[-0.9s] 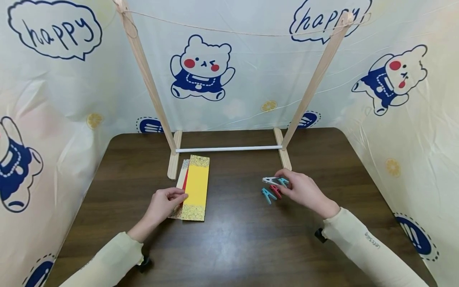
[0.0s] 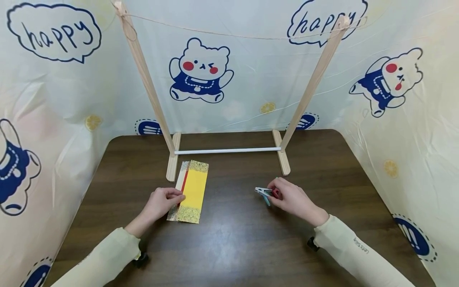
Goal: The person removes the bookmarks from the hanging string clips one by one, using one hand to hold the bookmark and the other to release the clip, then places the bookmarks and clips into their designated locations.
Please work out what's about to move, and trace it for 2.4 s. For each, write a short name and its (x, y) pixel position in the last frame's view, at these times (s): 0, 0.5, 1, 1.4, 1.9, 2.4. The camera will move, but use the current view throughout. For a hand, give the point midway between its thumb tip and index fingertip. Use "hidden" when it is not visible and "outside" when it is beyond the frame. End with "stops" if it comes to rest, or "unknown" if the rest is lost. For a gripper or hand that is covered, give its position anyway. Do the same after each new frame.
white clip: (263, 191) (261, 195) (259, 198) stops
left hand: (177, 198) (177, 197) (176, 198) (175, 197) (172, 191) (171, 191)
right hand: (262, 195) (261, 199) (259, 202) (258, 203) (256, 205) (256, 208)

